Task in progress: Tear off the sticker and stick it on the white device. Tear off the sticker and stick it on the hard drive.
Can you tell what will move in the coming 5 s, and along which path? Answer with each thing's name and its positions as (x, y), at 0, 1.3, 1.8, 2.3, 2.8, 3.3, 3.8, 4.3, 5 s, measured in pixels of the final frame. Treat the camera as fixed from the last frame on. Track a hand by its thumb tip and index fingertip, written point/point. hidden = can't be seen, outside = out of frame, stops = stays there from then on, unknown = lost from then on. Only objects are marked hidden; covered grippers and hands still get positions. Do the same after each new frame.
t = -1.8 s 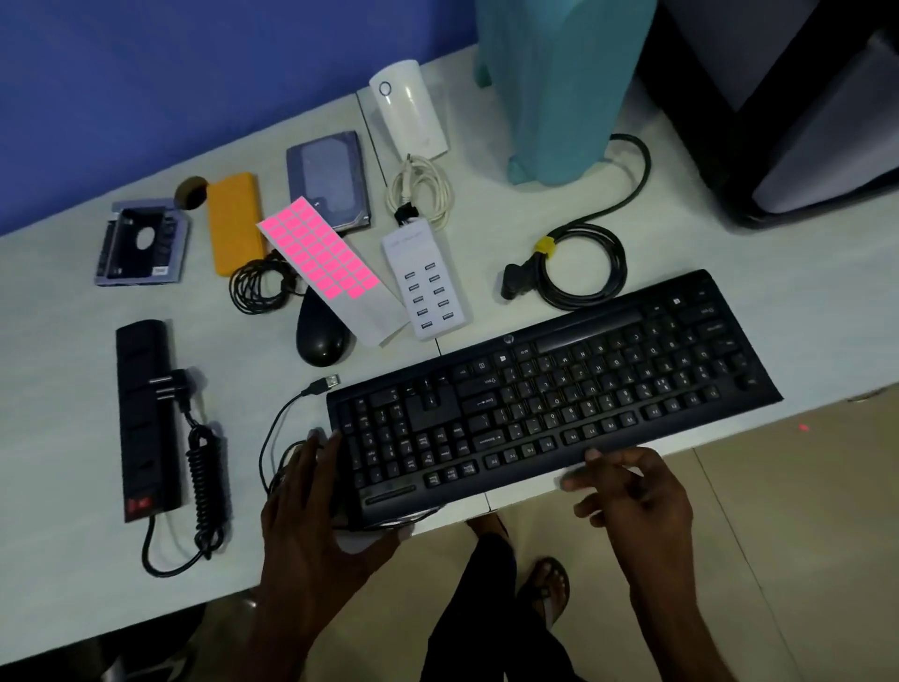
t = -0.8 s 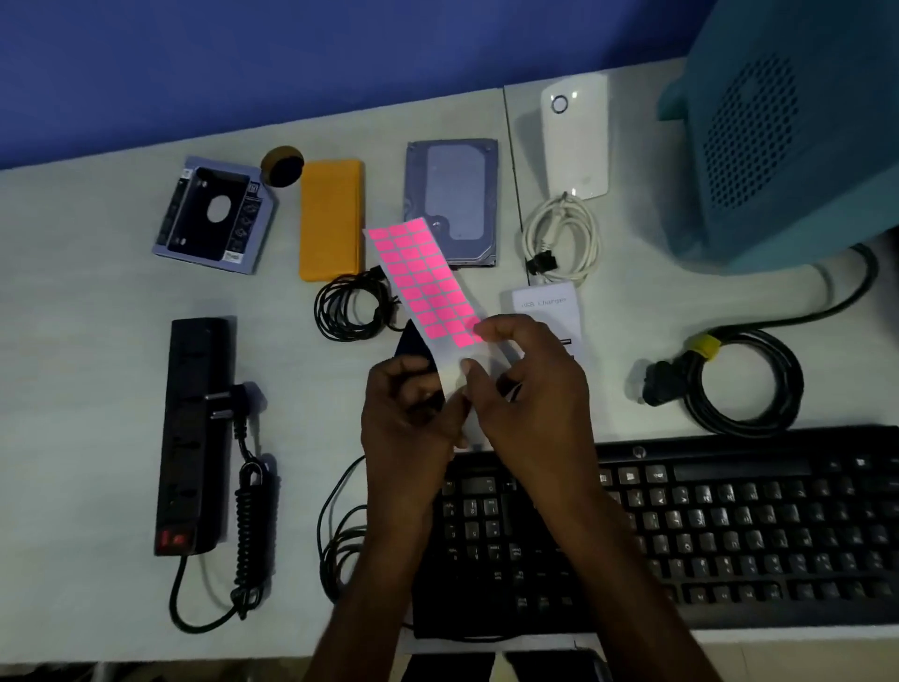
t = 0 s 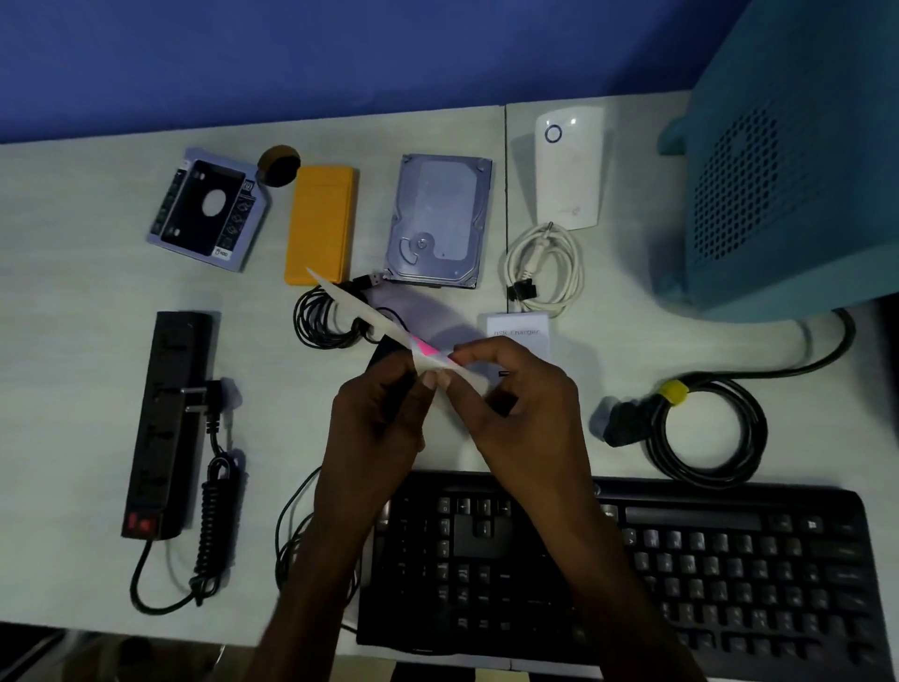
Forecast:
sheet of pink stickers: (405, 337) (481, 342) (481, 342) (481, 342) (481, 342) (475, 343) (469, 343) (466, 352) (446, 354)
small pink sticker: (431, 352) (634, 321) (590, 176) (577, 126) stops
small pink sticker: hidden hidden hidden hidden hidden hidden (475, 395) (476, 399) (463, 365)
left hand: (428, 374)/(443, 372) (622, 320)/(637, 318) (564, 180)/(552, 131) (570, 146)/(560, 96) (544, 158)/(521, 99) (453, 374)/(450, 342) (468, 420)/(473, 380) (467, 412)/(470, 381) (451, 370)/(458, 360)
right hand: (446, 370)/(455, 358) (636, 329)/(645, 317) (598, 173)/(600, 169) (579, 130)/(591, 123) (578, 186)/(632, 160) (519, 361)/(525, 352) (486, 418)/(478, 408) (482, 413)/(475, 400) (510, 379)/(519, 377)

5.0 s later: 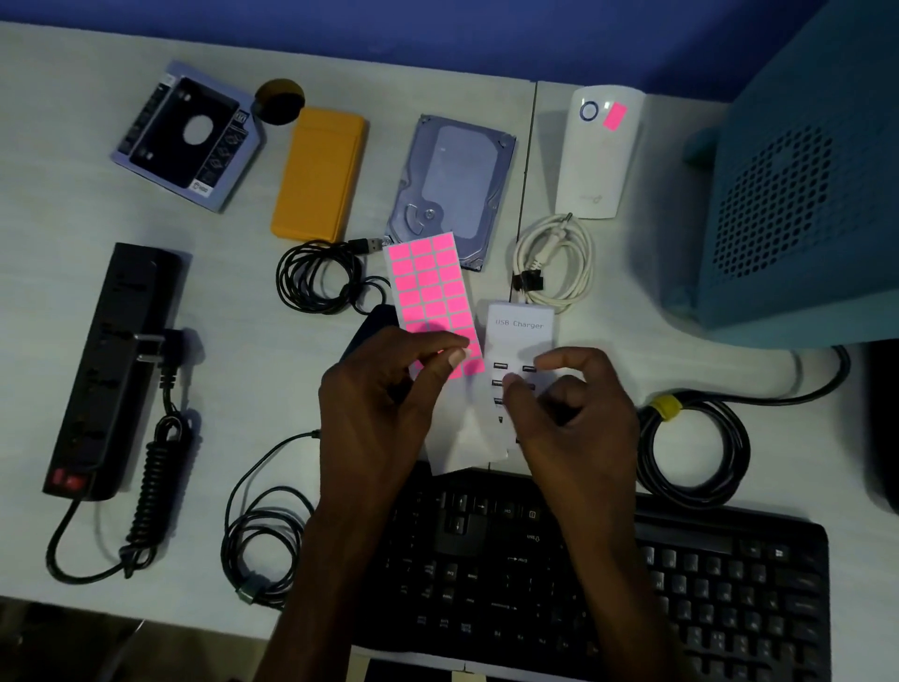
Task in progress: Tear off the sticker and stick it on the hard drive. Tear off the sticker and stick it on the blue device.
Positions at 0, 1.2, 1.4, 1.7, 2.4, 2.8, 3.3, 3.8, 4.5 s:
sheet of pink stickers: (442, 337) (447, 350) (447, 350) (447, 350) (447, 350) (447, 350) (437, 346) (433, 358) (434, 383)
small pink sticker: (462, 352) (453, 140) stops
left hand: (449, 355)/(459, 345) (422, 161)/(429, 143) (419, 168)/(433, 148) (416, 178)/(436, 148) (431, 307)/(437, 286) (445, 410)/(411, 389) (433, 411)/(433, 393) (425, 411)/(431, 394) (893, 315)/(847, 227)
right hand: (510, 372)/(520, 372) (460, 136)/(457, 130) (456, 135)/(459, 125) (453, 110)/(488, 86) (503, 342)/(502, 314) (489, 393)/(488, 353) (446, 404)/(445, 372) (468, 379)/(462, 373) (709, 437)/(733, 398)

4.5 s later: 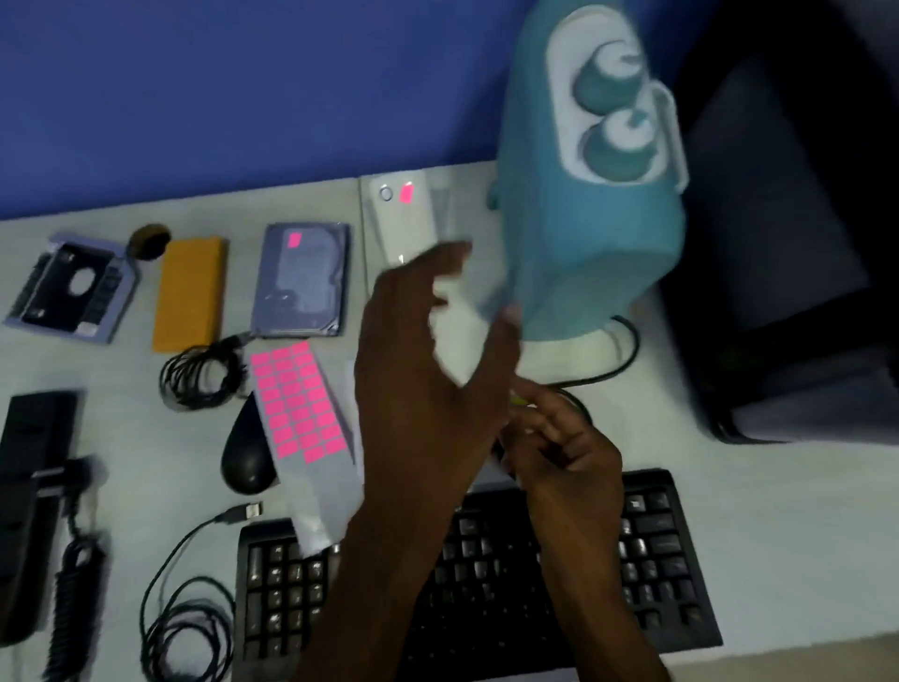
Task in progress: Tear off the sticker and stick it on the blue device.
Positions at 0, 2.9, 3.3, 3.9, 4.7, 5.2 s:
teal fan heater: (587, 176) hidden hidden (457, 191) (506, 193) (547, 201)

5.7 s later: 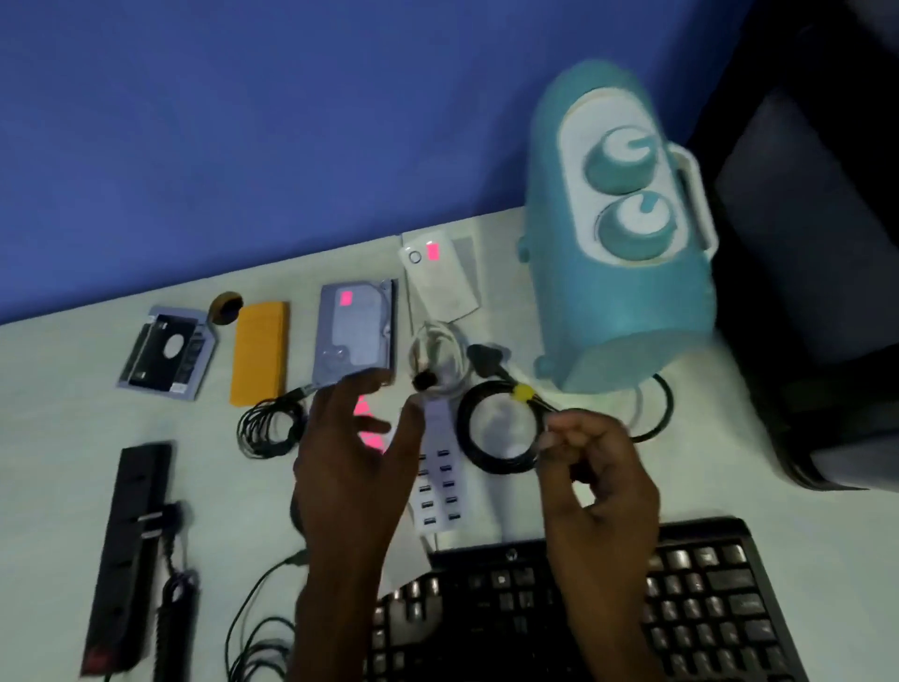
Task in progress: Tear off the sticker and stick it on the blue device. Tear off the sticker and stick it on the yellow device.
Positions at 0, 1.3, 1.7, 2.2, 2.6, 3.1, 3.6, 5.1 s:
sheet of pink stickers: (382, 485) (363, 473) (364, 480) (364, 498) stops
small pink sticker: hidden (376, 494) (376, 472) (402, 448) (411, 418) (356, 400) (261, 341) hidden
yellow power bank: (260, 353) (260, 353) (260, 353) (260, 353) (260, 353) (260, 353) (262, 335) (266, 331)
left hand: (407, 405)/(381, 386) (355, 513)/(362, 496) (332, 509)/(333, 491) (350, 471)/(341, 450) (356, 439)/(353, 420) (301, 433)/(295, 415) (283, 352)/(233, 319) (281, 347)/(256, 318)
right hand: (535, 449)/(538, 434) (368, 507)/(377, 487) (385, 467)/(383, 464) (413, 448)/(411, 425) (422, 417)/(421, 408) (364, 401)/(362, 390) (270, 341)/(268, 336) (283, 372)/(292, 335)

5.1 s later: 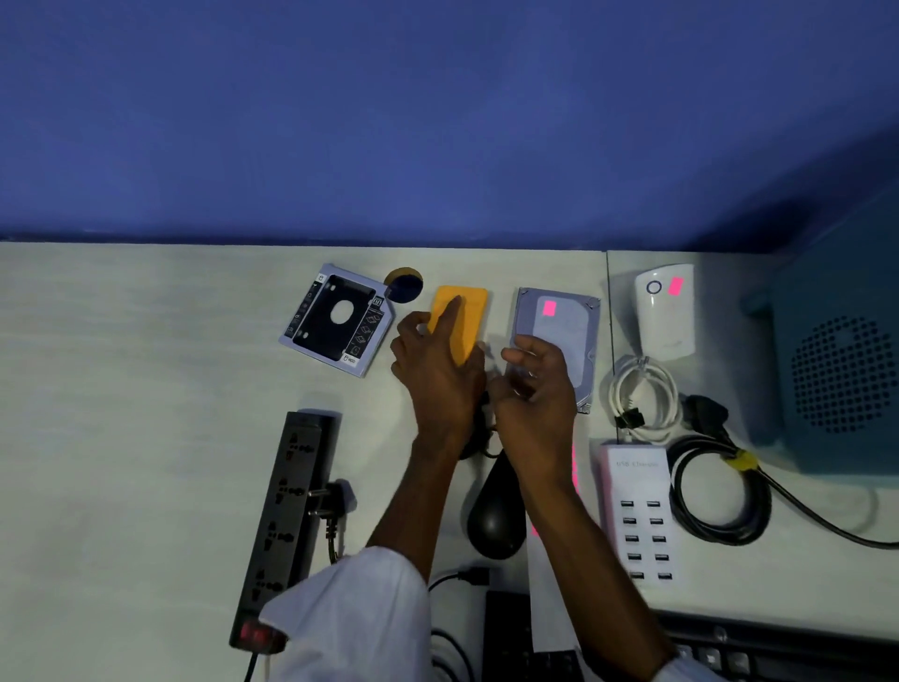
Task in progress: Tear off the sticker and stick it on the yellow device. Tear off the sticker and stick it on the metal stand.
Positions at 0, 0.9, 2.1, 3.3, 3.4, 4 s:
sheet of pink stickers: (542, 562) (542, 562) (571, 461) (500, 418) (487, 400) (515, 438)
small pink sticker: hidden (585, 548) (598, 468) (493, 442) (462, 426) (408, 356)
left hand: (481, 346)/(451, 307) (537, 449)/(517, 433) (590, 475)/(583, 448) (485, 450)/(477, 431) (459, 437)/(450, 418) (392, 332)/(321, 284)
right hand: (498, 378)/(516, 341) (595, 515)/(590, 474) (596, 479)/(589, 455) (499, 446)/(487, 430) (471, 437)/(462, 417) (417, 355)/(422, 335)

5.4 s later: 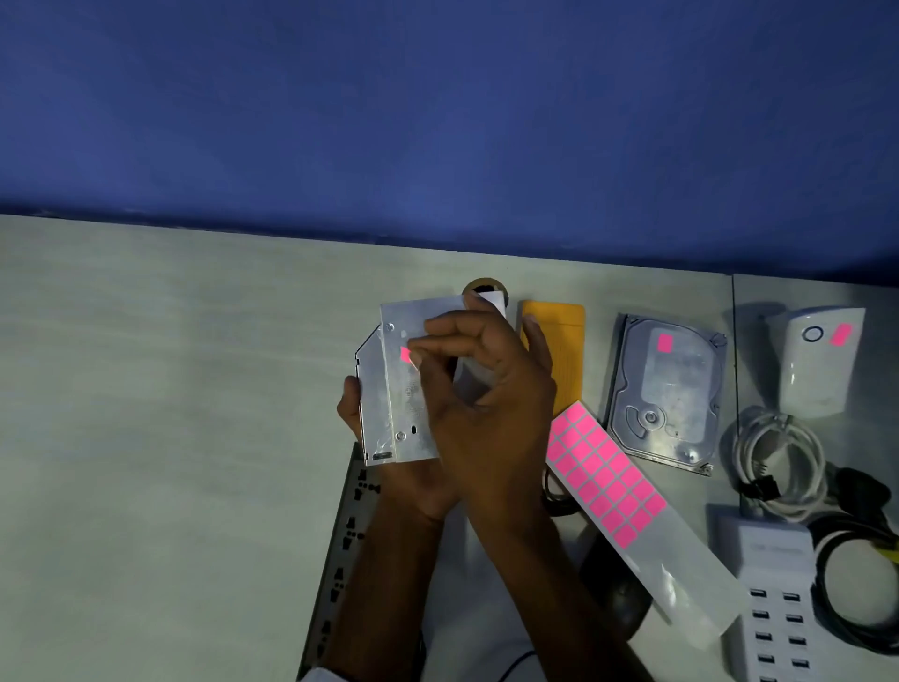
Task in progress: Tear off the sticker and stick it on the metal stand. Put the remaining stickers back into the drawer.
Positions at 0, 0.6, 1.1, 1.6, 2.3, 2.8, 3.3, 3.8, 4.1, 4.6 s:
sheet of pink stickers: (639, 520) (639, 520) (639, 520) (628, 515) (793, 607) hidden hidden hidden hidden hidden
metal drive caddy: hidden (423, 389) (414, 342) (418, 356) (420, 370) stops
right hand: (425, 347)/(427, 346) (405, 357)/(481, 286) (540, 440)/(609, 382) (584, 519)/(644, 442) (727, 569)/(790, 506) unknown

